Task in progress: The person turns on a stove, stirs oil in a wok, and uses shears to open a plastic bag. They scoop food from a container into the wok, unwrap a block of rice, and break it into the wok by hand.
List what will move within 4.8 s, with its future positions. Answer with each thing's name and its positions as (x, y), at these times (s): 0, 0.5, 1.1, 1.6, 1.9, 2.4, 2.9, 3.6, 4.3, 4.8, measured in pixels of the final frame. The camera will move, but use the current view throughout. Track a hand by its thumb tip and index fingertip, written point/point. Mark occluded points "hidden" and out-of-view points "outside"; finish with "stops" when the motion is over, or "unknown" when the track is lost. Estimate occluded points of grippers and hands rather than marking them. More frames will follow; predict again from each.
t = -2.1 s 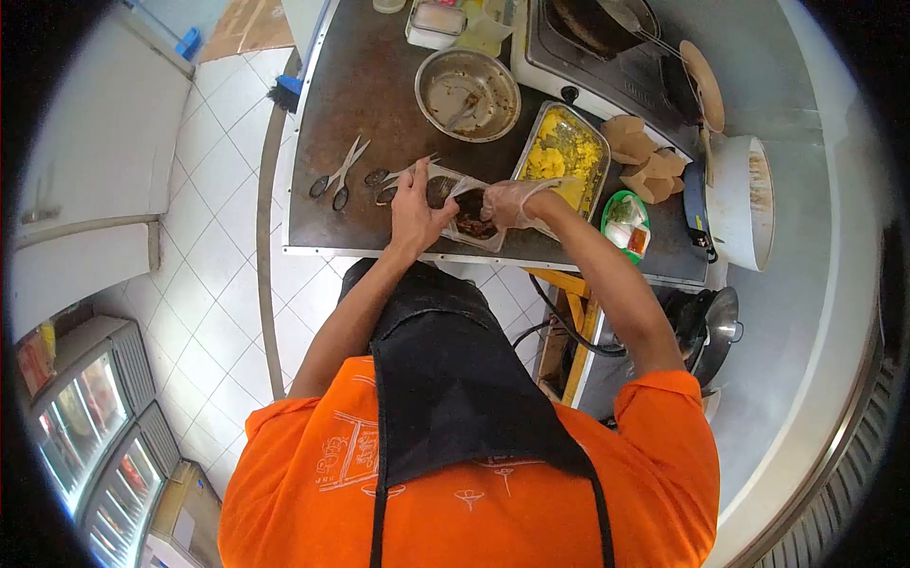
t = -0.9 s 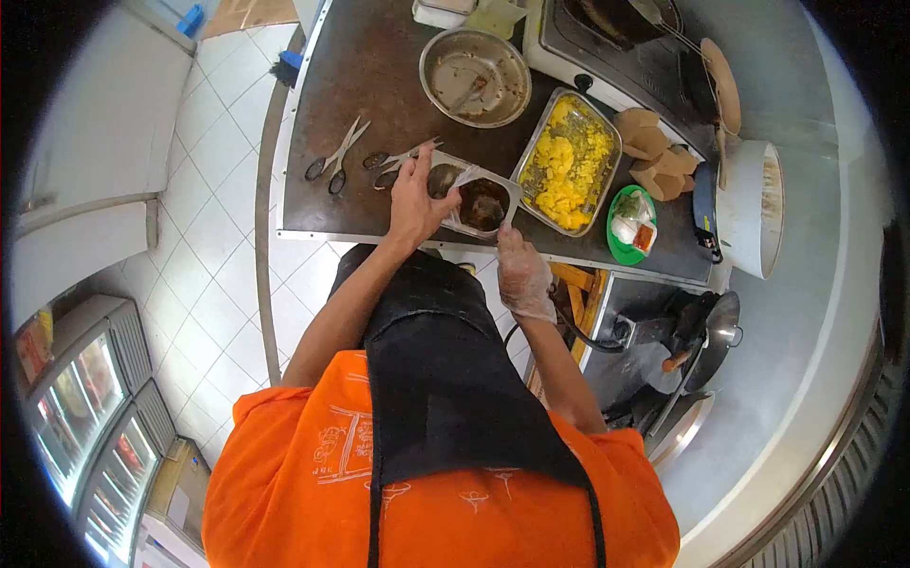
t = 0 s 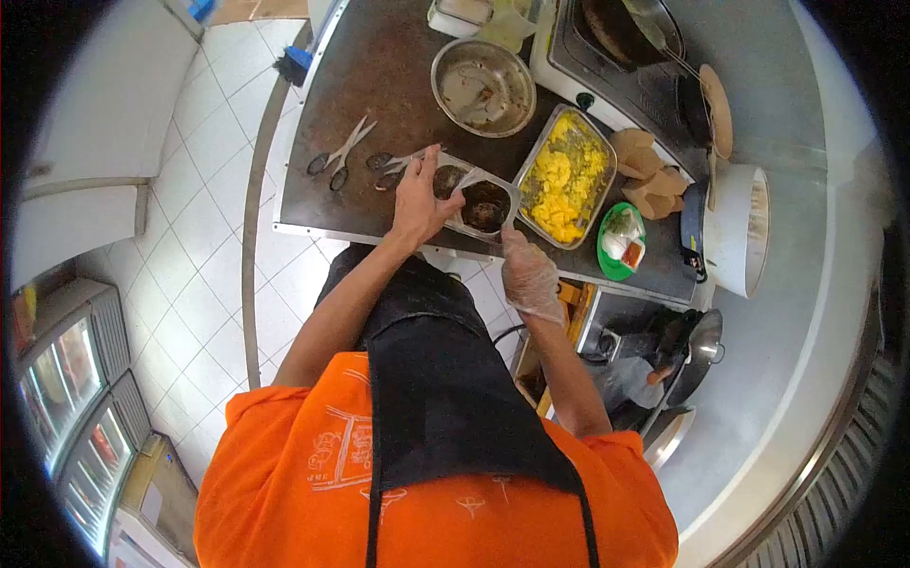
right hand: (519, 245)/(510, 227) (524, 225)/(518, 215) (522, 209)/(509, 207) (528, 246)/(519, 222) (523, 248)/(516, 225) (495, 220)/(496, 197) (525, 227)/(524, 216) (513, 210)/(513, 207) (514, 214)/(513, 214) (518, 216)/(511, 215)

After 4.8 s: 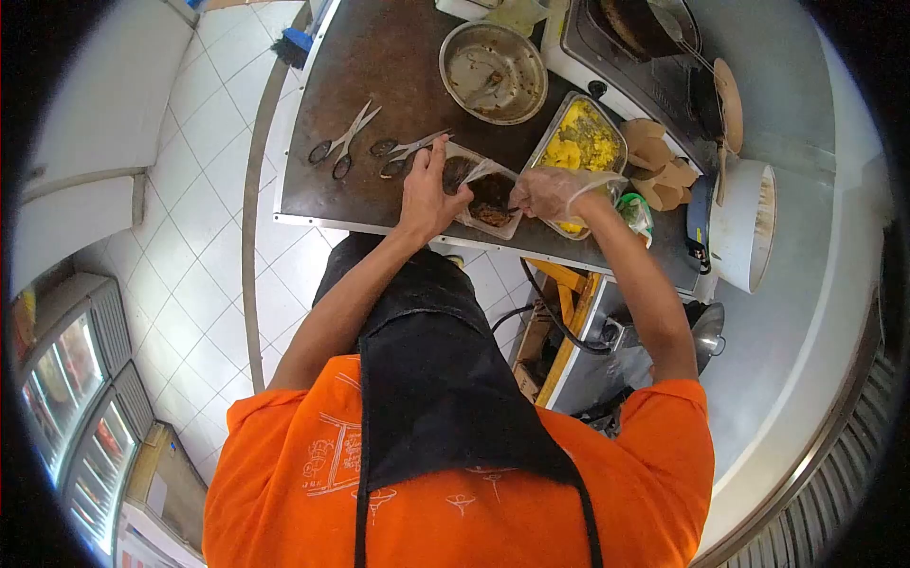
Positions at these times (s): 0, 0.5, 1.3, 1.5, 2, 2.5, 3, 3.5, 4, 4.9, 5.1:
right hand: (529, 208)/(521, 206) (524, 235)/(523, 214) (526, 246)/(521, 219) (525, 237)/(520, 226) (519, 206)/(516, 205) (522, 205)/(516, 198) (520, 213)/(513, 207) (538, 204)/(532, 204) (528, 220)/(523, 223) (519, 199)/(521, 199) (524, 200)/(522, 196)

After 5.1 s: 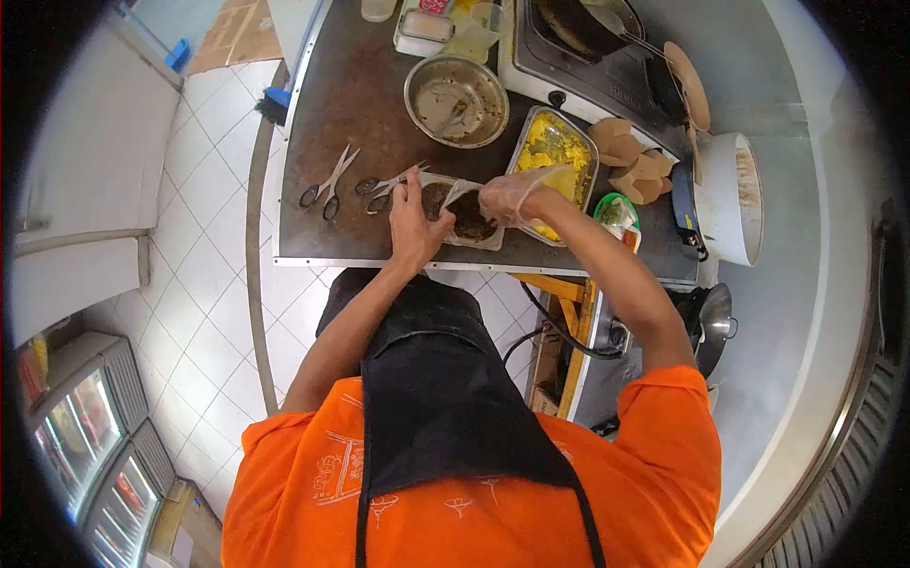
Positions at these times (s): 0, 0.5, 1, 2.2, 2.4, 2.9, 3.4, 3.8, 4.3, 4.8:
small dark-handled spoon: (482, 214) (485, 217) (495, 226) (728, 364) (728, 358) (740, 367) (725, 362) (718, 364) (722, 367) (709, 367)
scoop of brown paste: hidden hidden (471, 231) (716, 352) (709, 342) (722, 348) (698, 348) (693, 353) (683, 333) (683, 333)
left hand: (445, 211)/(414, 165) (446, 210)/(414, 164) (448, 212)/(420, 165) (491, 208)/(470, 168) (654, 315)/(648, 301) (696, 364)/(689, 366) (696, 357)/(690, 359) (694, 357)/(687, 359) (691, 358)/(682, 360) (689, 358)/(678, 355)
right hand: (501, 213)/(499, 210) (505, 221)/(512, 222) (514, 226)/(502, 222) (721, 367)/(720, 367) (723, 361)/(721, 359) (731, 381)/(730, 379) (724, 374)/(721, 372) (716, 375)/(714, 374) (727, 372)/(721, 373) (715, 374)/(711, 375)

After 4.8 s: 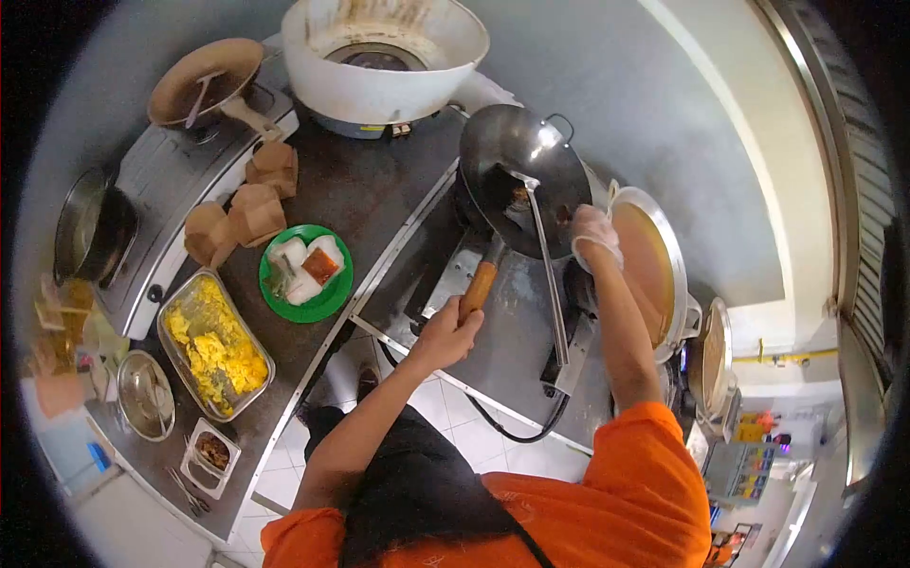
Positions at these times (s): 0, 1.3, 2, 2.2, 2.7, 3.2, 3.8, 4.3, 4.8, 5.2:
small dark-handled spoon: (567, 217) (231, 436) (230, 409) (231, 418) (226, 439) (228, 439) (213, 434) (231, 441) stops
long metal spatula: (547, 261) (547, 261) (547, 261) (547, 261) (547, 261) (547, 261) (547, 261) (563, 268) (613, 220) (600, 231)
left hand: (481, 306)/(473, 307) (203, 470)/(174, 480) (205, 470)/(179, 472) (201, 473)/(178, 471) (195, 472)/(178, 468) (211, 477)/(193, 474) (203, 486)/(191, 482) (442, 363)/(426, 342) (513, 312)/(506, 321) (497, 303)/(490, 311)
right hand: (583, 218)/(583, 219) (210, 459)/(216, 455) (214, 425)/(210, 417) (226, 433)/(223, 428) (238, 457)/(241, 464) (239, 454)/(241, 450) (227, 469)/(229, 458) (570, 320)/(580, 324) (630, 239)/(629, 236) (636, 217)/(635, 216)

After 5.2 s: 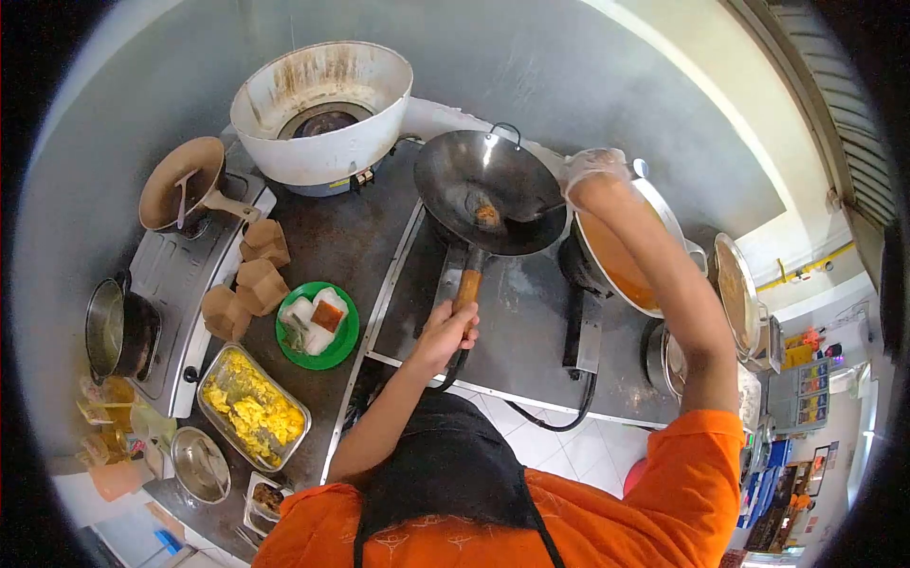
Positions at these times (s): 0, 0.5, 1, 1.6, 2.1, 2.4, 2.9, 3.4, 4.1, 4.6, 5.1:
long metal spatula: (549, 209) (530, 191) (527, 196) (540, 217) (548, 209) (540, 199) (523, 222) (555, 213) (530, 189) (536, 197) (536, 203)
scoop of brown paste: (488, 214) (482, 188) (483, 211) (481, 196) (482, 204) (483, 204) (485, 215) (481, 208) (474, 198) stops
right hand: (578, 184)/(579, 183) (563, 212)/(567, 207) (570, 209)/(576, 210) (592, 213)/(594, 214) (604, 216)/(602, 218) (597, 223)/(587, 220) (574, 246)/(566, 242) (607, 215)/(610, 217) (575, 201)/(572, 199) (587, 201)/(583, 200) (585, 207)/(587, 215)

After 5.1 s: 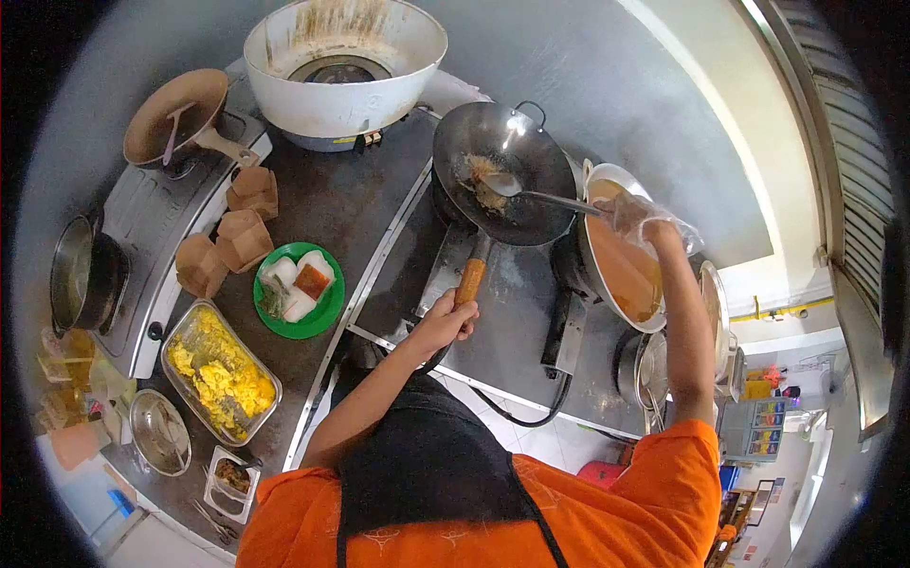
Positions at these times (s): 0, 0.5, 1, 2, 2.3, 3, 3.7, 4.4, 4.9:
long metal spatula: (553, 200) (542, 190) (551, 189) (554, 219) (549, 205) (548, 202) (552, 202) (564, 195) (561, 196)
right hand: (604, 215)/(603, 223) (594, 199)/(584, 203) (606, 215)/(599, 212) (606, 233)/(611, 239) (608, 224)/(602, 226) (602, 219)/(596, 217) (601, 221)/(605, 223) (609, 205)/(615, 193) (593, 201)/(607, 208)

